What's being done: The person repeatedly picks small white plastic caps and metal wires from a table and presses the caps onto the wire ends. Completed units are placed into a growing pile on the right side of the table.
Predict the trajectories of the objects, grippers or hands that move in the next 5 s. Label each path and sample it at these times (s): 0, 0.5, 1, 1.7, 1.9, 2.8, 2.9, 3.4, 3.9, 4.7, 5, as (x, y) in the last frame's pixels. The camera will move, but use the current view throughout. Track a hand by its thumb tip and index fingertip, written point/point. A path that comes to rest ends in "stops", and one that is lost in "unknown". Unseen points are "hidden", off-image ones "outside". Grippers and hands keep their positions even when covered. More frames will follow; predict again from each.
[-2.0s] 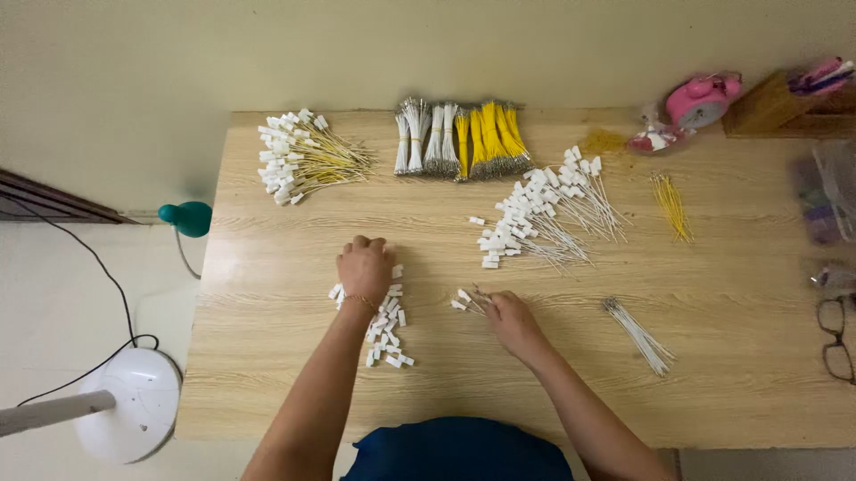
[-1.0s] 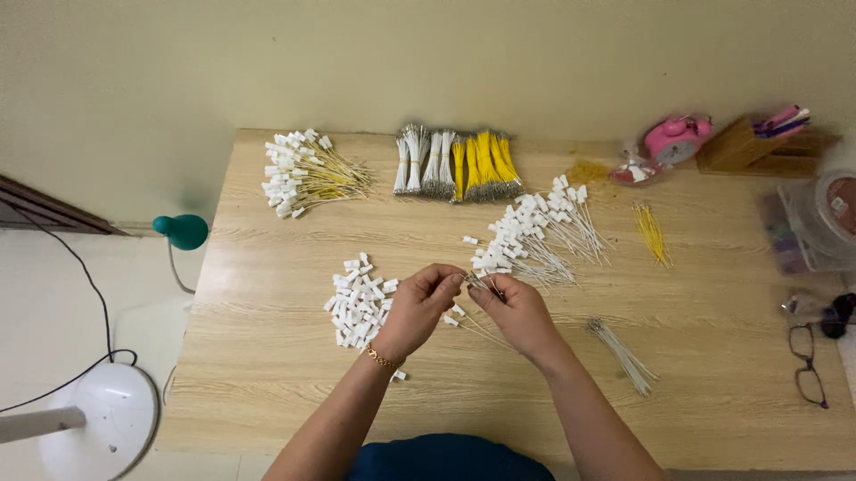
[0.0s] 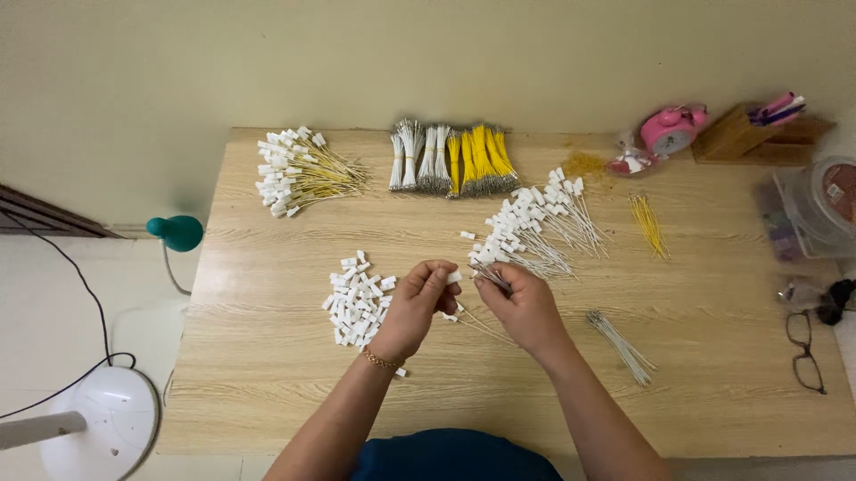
bunch of white wires: (491, 277) (486, 281) (477, 286) (470, 313) (473, 313) (494, 276) (494, 278) (497, 283) (490, 283) stops
small white plastic cap: (453, 277) (453, 280) (453, 284) (453, 309) (457, 308) hidden hidden hidden hidden hidden hidden
left hand: (438, 267)/(452, 268) (438, 266)/(455, 272) (438, 272)/(450, 278) (427, 283)/(418, 272) (405, 286)/(394, 281) (450, 272)/(454, 266) (455, 274)/(456, 269) (436, 266)/(450, 260) (430, 264)/(443, 256) (440, 274)/(449, 266) (446, 277)/(453, 273)
right hand: (479, 289)/(476, 288) (474, 290)/(476, 287) (470, 293)/(472, 290) (470, 317)/(474, 322) (479, 318)/(474, 317) (477, 287)/(477, 280) (476, 291)/(475, 285) (484, 289)/(481, 284) (479, 290)/(475, 290) stops

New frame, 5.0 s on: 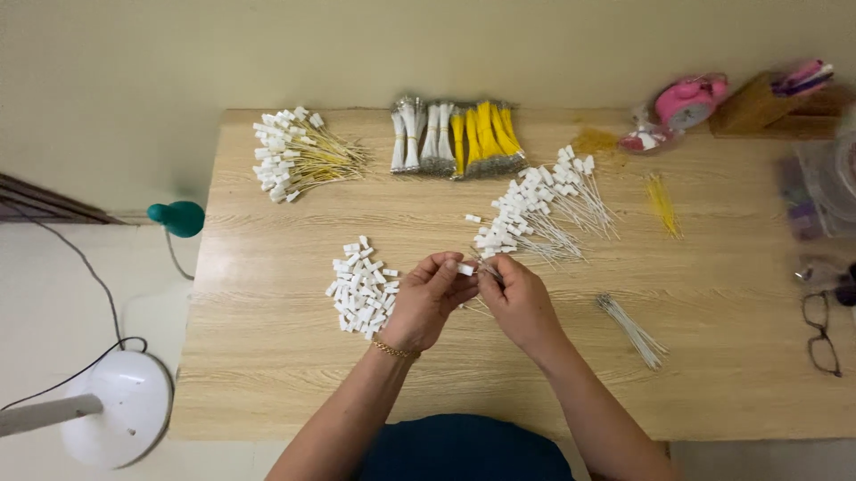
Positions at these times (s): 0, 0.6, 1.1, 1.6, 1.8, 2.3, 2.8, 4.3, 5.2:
bunch of white wires: (491, 271) (486, 276) (484, 273) (486, 279) (485, 279) (476, 300) (503, 270) (496, 268) (489, 280)
small white plastic cap: (465, 269) (460, 269) (465, 273) (464, 273) (465, 274) (454, 295) (440, 289) stops
left hand: (449, 262)/(457, 258) (444, 262)/(451, 257) (448, 266)/(455, 262) (449, 264)/(456, 259) (451, 267)/(456, 263) (398, 281)/(399, 272) (402, 271)/(398, 266) (440, 262)/(446, 256) (459, 272)/(460, 267)
right hand: (483, 278)/(480, 279) (473, 283)/(471, 279) (476, 283)/(476, 278) (474, 286)/(473, 281) (473, 288)/(472, 283) (473, 308)/(476, 301) (492, 276)/(489, 273) (485, 273)/(480, 283) (478, 290)/(478, 293)

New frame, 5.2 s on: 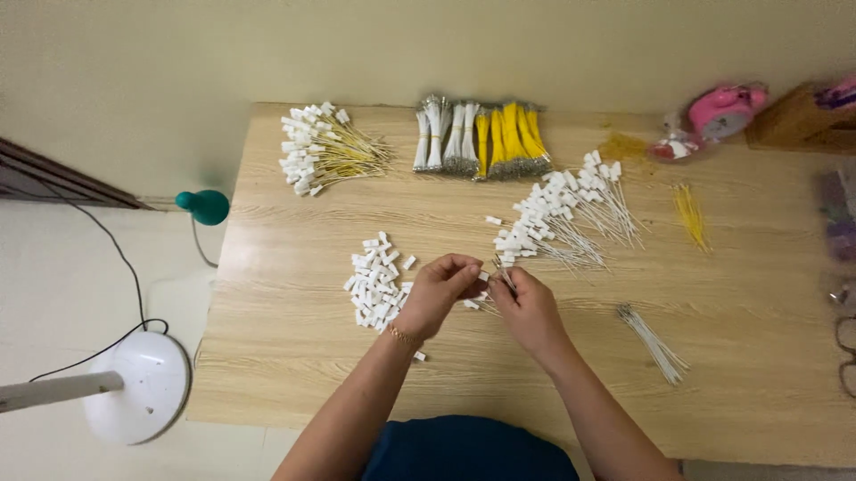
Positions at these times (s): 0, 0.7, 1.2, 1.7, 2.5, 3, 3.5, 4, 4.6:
bunch of white wires: (506, 278) (505, 260) (513, 266) (510, 269) (510, 270) (506, 271) (500, 275) (492, 291) (513, 263)
small white plastic cap: hidden (418, 259) (478, 266) (480, 270) (472, 268) (474, 270) (478, 273) (472, 286) (465, 290)
left hand: (475, 269)/(476, 264) (418, 267)/(416, 257) (473, 269)/(476, 255) (472, 269)/(475, 267) (461, 261)/(467, 258) (460, 260)/(466, 258) (465, 267)/(468, 266) (419, 263)/(413, 251) (418, 255)/(411, 240)
right hand: (494, 288)/(493, 291) (502, 269)/(501, 263) (493, 279)/(494, 273) (491, 277)/(491, 273) (492, 280)/(493, 276) (489, 283)/(495, 280) (489, 284)/(489, 282) (492, 300)/(492, 300) (507, 269)/(506, 264)

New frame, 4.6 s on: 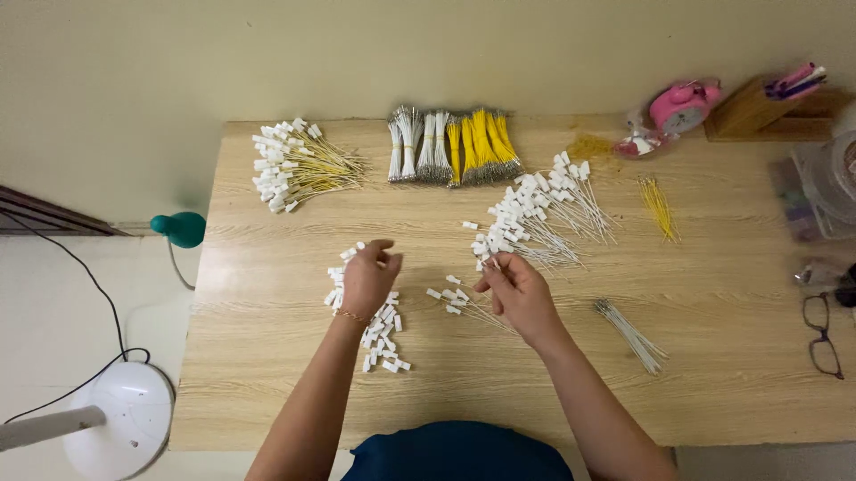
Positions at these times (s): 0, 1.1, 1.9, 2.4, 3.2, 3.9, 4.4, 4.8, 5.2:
bunch of white wires: (494, 265) (487, 271) (480, 267) (481, 286) (485, 265) (496, 270) (489, 271) (482, 275) (486, 280)
small white plastic cap: (389, 253) (456, 266) (463, 269) (462, 287) (457, 292) hidden hidden hidden hidden
small white plastic cap: hidden hidden hidden hidden (392, 229) (460, 271) (453, 265) (457, 268) (461, 274)
left hand: (401, 261)/(394, 247) (442, 267)/(445, 255) (448, 269)/(449, 261) (423, 258)/(412, 240) (396, 238)/(393, 222) (449, 262)/(454, 250) (437, 259)/(445, 251) (441, 264)/(447, 259) (447, 268)/(451, 264)
right hand: (488, 271)/(488, 265) (477, 277)/(475, 288) (479, 277)/(474, 283) (480, 298)/(478, 297) (479, 272)/(479, 267) (483, 276)/(480, 270) (478, 276)/(473, 281) (471, 281)/(470, 280) (476, 285)/(474, 285)

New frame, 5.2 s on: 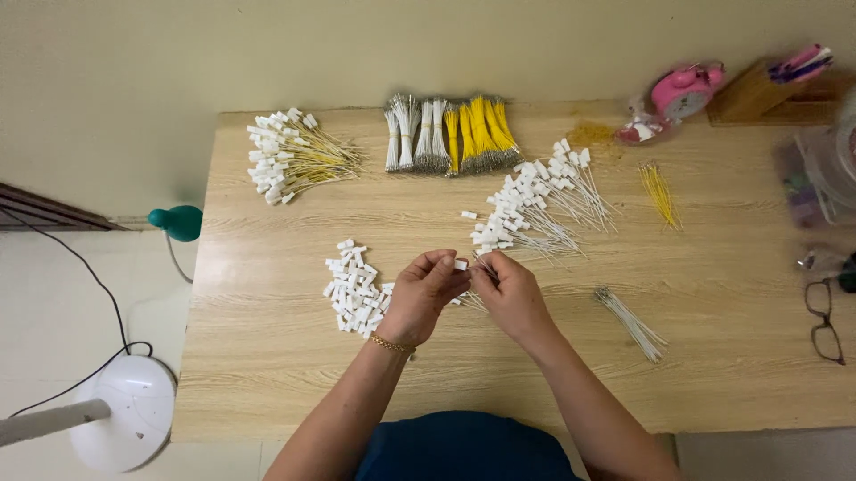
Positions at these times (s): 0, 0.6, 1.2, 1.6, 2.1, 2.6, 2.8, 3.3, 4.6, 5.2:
bunch of white wires: (486, 270) (475, 287) (487, 257) (492, 267) (485, 269) (483, 265) (481, 264) (477, 283) (470, 267) (469, 268)
small white plastic cap: (460, 265) (458, 284) hidden hidden hidden hidden hidden hidden hidden hidden
small white plastic cap: hidden hidden (391, 236) (460, 258) (456, 259) (458, 260) (459, 260) (459, 283) hidden hidden
left hand: (446, 259)/(450, 255) (396, 253)/(392, 238) (396, 241)/(393, 231) (452, 257)/(458, 242) (450, 264)/(451, 246) (453, 265)/(454, 248) (455, 264)/(457, 249) (439, 270)/(435, 248) (404, 248)/(411, 242) (437, 267)/(443, 250)
right hand: (475, 275)/(473, 275) (478, 296)/(477, 300) (481, 263)/(480, 260) (479, 275)/(478, 267) (478, 276)/(476, 274) (479, 273)/(477, 267) (476, 272)/(476, 269) (474, 290)/(479, 290) (472, 274)/(468, 275) (469, 272)/(464, 276)

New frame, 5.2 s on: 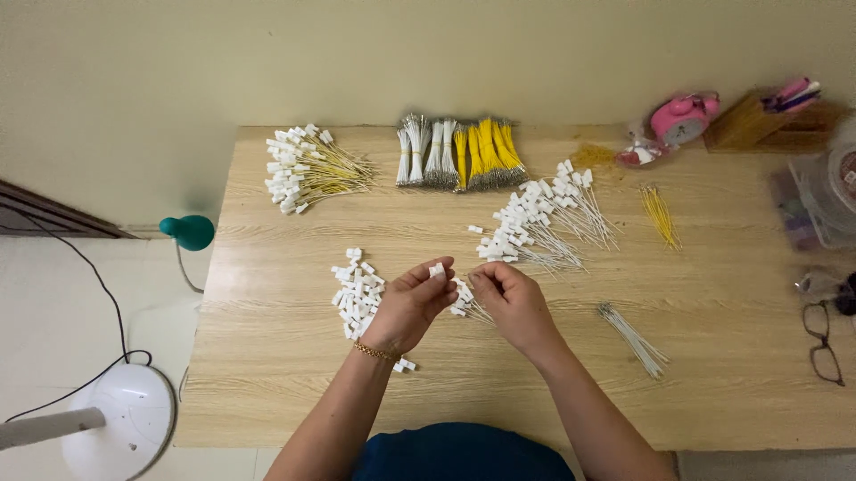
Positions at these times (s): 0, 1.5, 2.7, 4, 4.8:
bunch of white wires: (633, 338) (633, 338) (633, 338) (651, 287) (485, 279)
small white plastic cap: (436, 270) (449, 283) hidden hidden hidden
bunch of capped white wires: (463, 299) hidden (465, 280) (482, 273) (482, 273)
left hand: (442, 276)/(448, 260) (455, 281)/(449, 276) (407, 304)/(413, 292) (424, 314)/(430, 303) (463, 282)/(466, 275)
right hand: (473, 280)/(469, 284) (470, 292)/(469, 292) (474, 293)/(480, 290) (644, 293)/(645, 288) (487, 297)/(487, 293)

